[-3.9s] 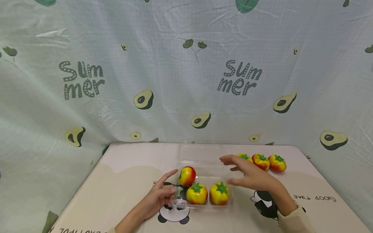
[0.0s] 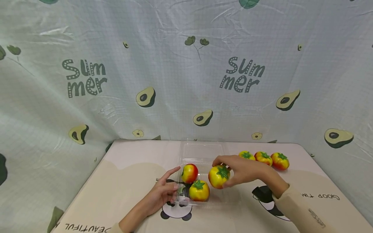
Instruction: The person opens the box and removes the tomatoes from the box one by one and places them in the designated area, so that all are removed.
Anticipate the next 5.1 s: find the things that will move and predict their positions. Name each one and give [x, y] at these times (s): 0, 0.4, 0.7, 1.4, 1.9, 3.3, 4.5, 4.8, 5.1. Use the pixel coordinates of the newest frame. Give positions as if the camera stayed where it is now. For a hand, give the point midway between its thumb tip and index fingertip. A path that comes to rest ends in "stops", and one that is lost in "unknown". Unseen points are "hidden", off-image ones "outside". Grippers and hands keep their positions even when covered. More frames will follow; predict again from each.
yellow-red toy tomato: [219, 177] [222, 176] [225, 177] [230, 177] [233, 177] [243, 168] [251, 168] stops
right hand: [215, 178] [218, 177] [221, 177] [227, 177] [231, 176] [240, 167] [247, 166] stops

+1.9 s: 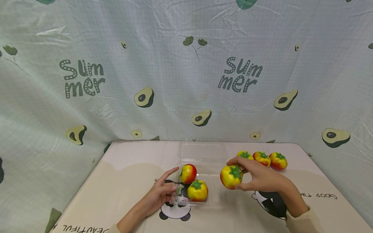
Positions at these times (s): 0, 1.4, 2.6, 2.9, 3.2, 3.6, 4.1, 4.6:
yellow-red toy tomato: [231, 177] [241, 168] [249, 168] [250, 169] [251, 169] [251, 171] stops
right hand: [229, 176] [238, 167] [246, 166] [247, 167] [247, 168] [247, 169] [248, 172] [248, 172]

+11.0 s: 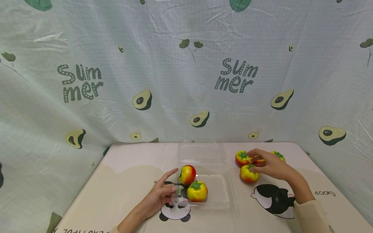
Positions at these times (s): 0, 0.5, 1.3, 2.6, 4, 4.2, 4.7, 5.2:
right hand: [245, 163] [241, 159] [235, 158] [213, 159] [185, 167] [184, 169] [184, 174] [184, 175]

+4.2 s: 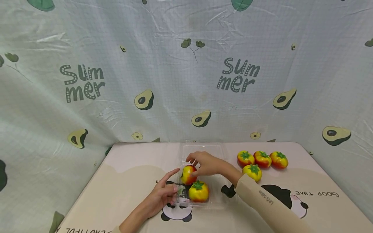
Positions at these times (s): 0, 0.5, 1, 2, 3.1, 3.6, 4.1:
yellow-red toy tomato: [189, 175] [189, 177] [190, 177] [196, 163] [226, 154] [235, 154] [242, 152]
right hand: [186, 169] [185, 174] [185, 175] [193, 162] [227, 154] [236, 155] [243, 151]

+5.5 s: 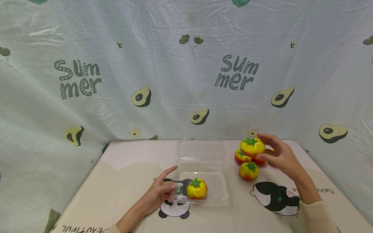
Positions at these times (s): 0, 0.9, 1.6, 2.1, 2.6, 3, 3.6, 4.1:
yellow-red toy tomato: [252, 148] [255, 149] [263, 152] [269, 154] [272, 158] [272, 162] [270, 166] [269, 168]
right hand: [255, 145] [258, 145] [262, 148] [266, 153] [269, 158] [268, 162] [267, 167] [265, 168]

